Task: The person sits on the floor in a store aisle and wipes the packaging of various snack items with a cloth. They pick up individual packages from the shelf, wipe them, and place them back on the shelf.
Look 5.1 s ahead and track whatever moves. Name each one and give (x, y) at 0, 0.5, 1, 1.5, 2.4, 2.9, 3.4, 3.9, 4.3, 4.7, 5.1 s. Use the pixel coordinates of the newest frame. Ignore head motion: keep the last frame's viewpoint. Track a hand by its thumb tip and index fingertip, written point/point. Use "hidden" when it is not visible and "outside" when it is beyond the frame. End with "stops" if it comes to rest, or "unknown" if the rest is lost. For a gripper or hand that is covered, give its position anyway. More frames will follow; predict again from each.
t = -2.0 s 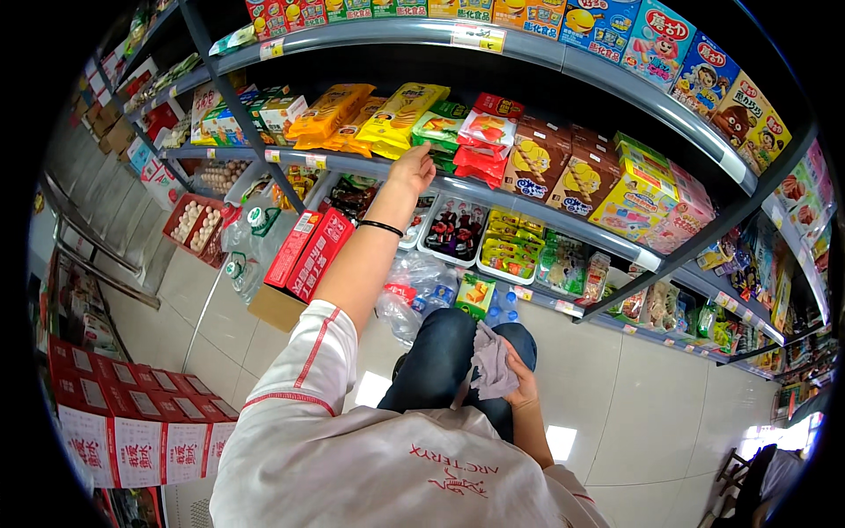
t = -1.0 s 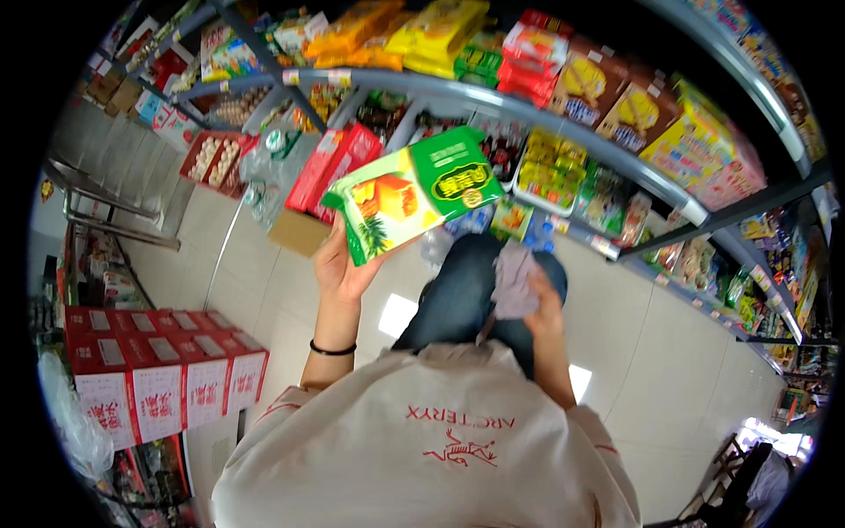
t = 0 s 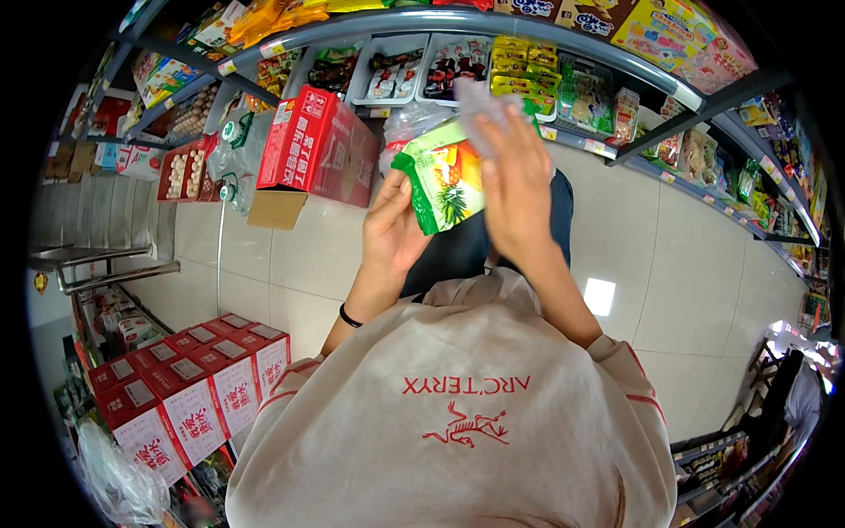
pale purple cloth: (481, 111) (529, 207) (537, 127) (526, 189) (499, 231) (514, 143) (481, 123) (540, 170) (576, 90) (513, 200) (563, 181)
green pineapple cake pack: (456, 172) (497, 169) (493, 168) (432, 124) (420, 117) (488, 154) (471, 156) (479, 144) (515, 166) (449, 101) (520, 142)
left hand: (405, 183)/(420, 146) (422, 184)/(452, 154) (490, 163)/(479, 138) (394, 105)/(418, 96) (367, 92)/(417, 86) (463, 126)/(494, 131) (439, 134)/(482, 125) (430, 125)/(468, 113) (513, 206)/(495, 118) (441, 117)/(436, 76) (500, 142)/(478, 97)
right hand: (488, 160)/(483, 121) (559, 150)/(531, 139) (540, 162)/(543, 132) (548, 186)/(539, 162) (526, 235)/(501, 216) (519, 195)/(506, 152) (500, 185)/(476, 152) (553, 201)/(546, 159) (566, 146)/(560, 100) (532, 216)/(513, 185) (569, 165)/(566, 126)

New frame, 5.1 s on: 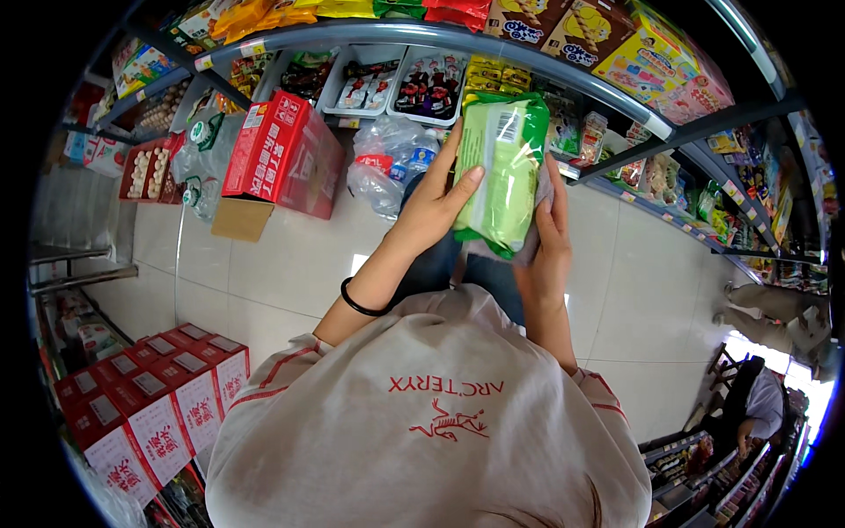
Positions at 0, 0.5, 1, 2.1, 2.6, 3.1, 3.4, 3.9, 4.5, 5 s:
pale purple cloth: (539, 211) (545, 127) (478, 233) (556, 235) (548, 231) (549, 234) (548, 234) (545, 235) (544, 233) (539, 221)
green pineapple cake pack: (500, 172) (495, 198) (390, 137) (458, 164) stops
green pineapple cake pack: (399, 7) (399, 7) (399, 7) (399, 7) (399, 7) (399, 7) (399, 7) outside outside outside
left hand: (482, 171)/(462, 123) (476, 201)/(492, 169) (359, 145)/(395, 120) (447, 177)/(434, 161) (408, 58)/(387, 36) (377, 10)/(383, 13) (379, 15)/(383, 16) (383, 3)/(383, 4) outside (242, 25)/(245, 19)
right hand: (547, 197)/(545, 158) (543, 169)/(541, 129) (501, 228)/(490, 203) (577, 236)/(568, 207) (571, 231)/(564, 202) (572, 235)/(565, 202) (572, 237)/(565, 202) (569, 238)/(560, 202) (569, 235)/(560, 202) (567, 212)/(555, 185)

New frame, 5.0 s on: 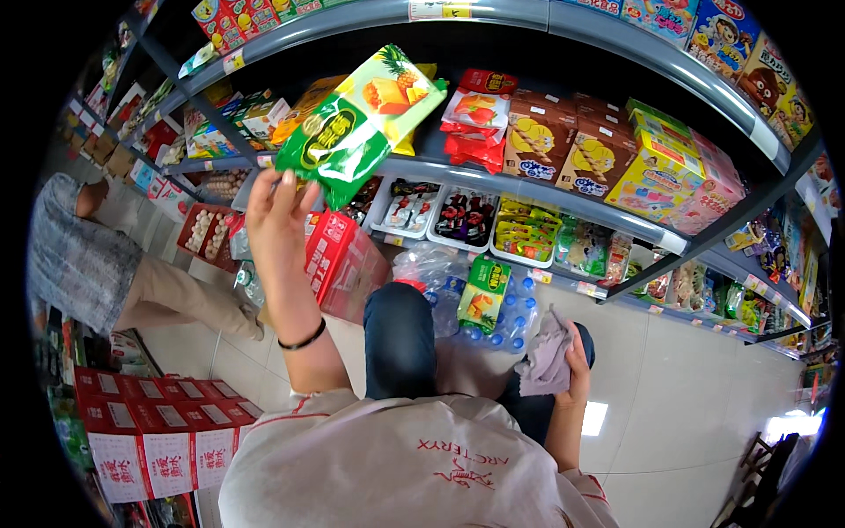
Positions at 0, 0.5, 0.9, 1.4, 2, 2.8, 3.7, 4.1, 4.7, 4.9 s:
pale purple cloth: (545, 355) (504, 335) (551, 336) (493, 292) (460, 298) (614, 273) (522, 320) (534, 267) (524, 317) (498, 282)
green pineapple cake pack: (359, 125) (506, 279) (505, 291) (526, 289) (517, 284) (497, 293) (498, 286) (491, 301) (456, 288) (455, 308)
left hand: (287, 175)/(289, 168) (418, 283)/(422, 264) (476, 312)/(488, 286) (476, 334)/(482, 289) (456, 332)/(471, 290) (475, 332)/(475, 271) (494, 327)/(467, 259) (494, 304)/(484, 276) (449, 268)/(477, 268) (454, 288)/(468, 283)
right hand: (571, 347)/(563, 320) (528, 288)/(532, 262) (566, 306)/(588, 289) (483, 329)/(482, 286) (467, 335)/(456, 298) (603, 303)/(612, 276) (550, 293)/(542, 276) (538, 291)/(534, 273) (540, 322)/(533, 302) (495, 319)/(497, 286)

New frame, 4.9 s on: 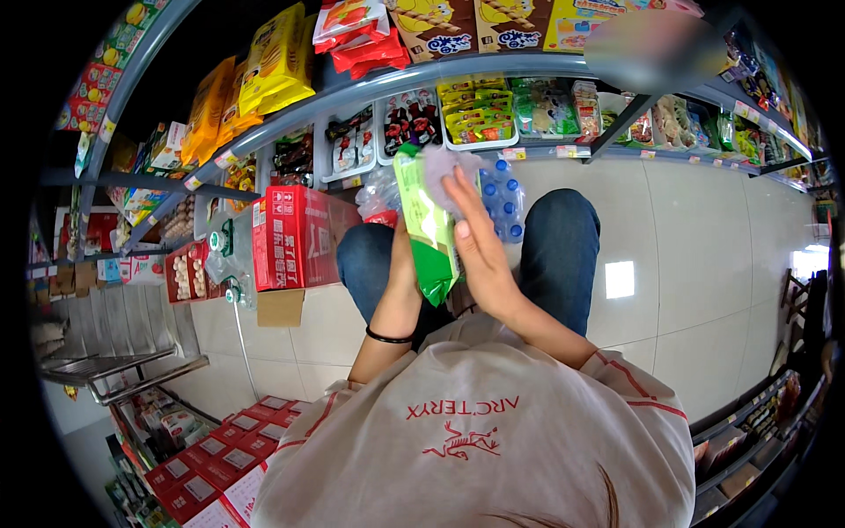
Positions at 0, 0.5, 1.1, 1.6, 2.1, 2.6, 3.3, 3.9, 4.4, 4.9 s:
pale purple cloth: (452, 178) (429, 223) (480, 270) (474, 274) (469, 278) (464, 282) (471, 279) (466, 278) (491, 247) (482, 144)
green pineapple cake pack: (425, 224) (409, 226) (515, 186) (507, 192) (498, 190) (484, 191) stops
red strawberry cake pack: (350, 17) (350, 17) (350, 17) (350, 17) (350, 17) (350, 17) (364, 3) (315, 20) (342, 190) (417, 195)
left hand: (414, 203)/(430, 192) (389, 202)/(409, 196) (529, 187)/(493, 144) (523, 200)/(490, 166) (518, 196)/(516, 178) (423, 154)/(407, 139) (376, 6)/(344, 32) (286, 30)/(301, 28) (331, 212)/(338, 187) (392, 198)/(397, 167)
right hand: (464, 221)/(453, 183) (450, 245)/(433, 220) (484, 264)/(474, 257) (475, 278)/(468, 271) (467, 279)/(464, 266) (485, 272)/(477, 269) (490, 271)/(483, 265) (487, 271)/(477, 265) (507, 224)/(488, 218) (489, 173)/(487, 127)

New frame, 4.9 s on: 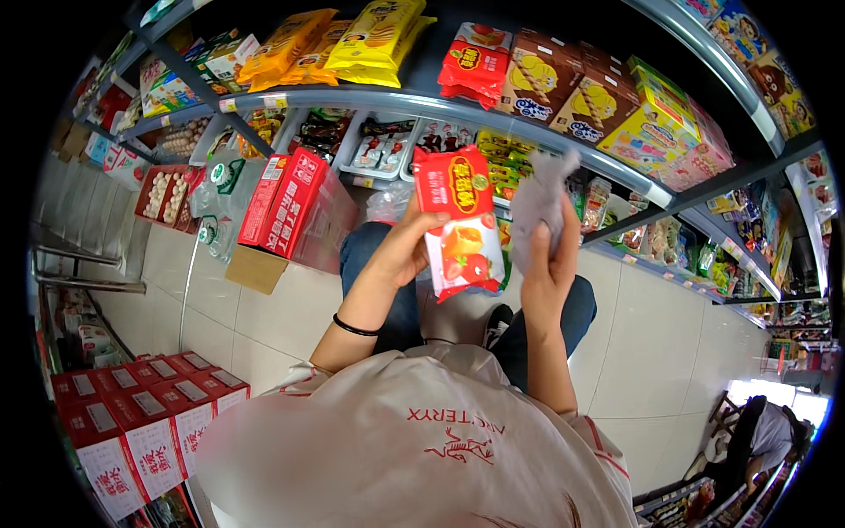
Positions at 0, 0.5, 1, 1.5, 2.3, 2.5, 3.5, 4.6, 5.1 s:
pale purple cloth: (540, 205) (450, 241) (452, 217) (489, 228) (499, 283) (502, 289) (495, 259) hidden (499, 294)
red strawberry cake pack: (459, 220) (445, 193) (444, 191) (459, 226) (462, 193) (507, 224) (528, 227) (544, 253) (535, 225)
left hand: (445, 214)/(450, 189) (421, 185)/(429, 164) (411, 185)/(418, 165) (460, 230)/(451, 196) (397, 162)/(447, 162) (461, 198)/(470, 183) (471, 229)/(474, 208) (476, 242)/(497, 245) (498, 238)/(503, 237)
right hand: (536, 229)/(549, 193) (482, 278)/(449, 247) (481, 262)/(449, 232) (500, 254)/(503, 217) (514, 286)/(509, 260) (518, 269)/(510, 241) (511, 293)/(504, 266) (481, 279)/(493, 267) (513, 264)/(503, 257)

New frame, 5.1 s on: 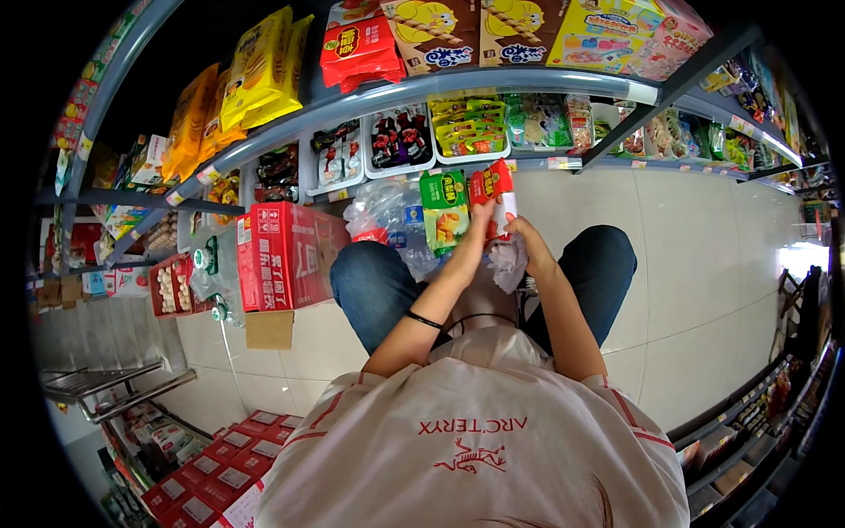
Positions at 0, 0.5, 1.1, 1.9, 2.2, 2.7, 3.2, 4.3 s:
pale purple cloth: (507, 261) (517, 259) (517, 255) (512, 252) (468, 245) (481, 255) (381, 216) (432, 259)
red strawberry cake pack: (492, 201) (472, 209) (459, 228) stops
red strawberry cake pack: (359, 44) (359, 44) (359, 44) (314, 90) (399, 194) (401, 233) (404, 223) (419, 244)
left hand: (479, 208)/(488, 200) (460, 218)/(427, 197) (331, 63)/(310, 74) (275, 120)/(295, 127) (336, 233)/(352, 243) (348, 237)/(399, 205) (359, 224)/(411, 202) (405, 230)/(425, 213)
right hand: (509, 225)/(498, 220) (513, 232)/(520, 226) (519, 220)/(513, 223) (512, 216)/(505, 220) (459, 187)/(442, 186) (479, 202)/(476, 194) (425, 270)/(382, 247) (472, 292)/(447, 271)

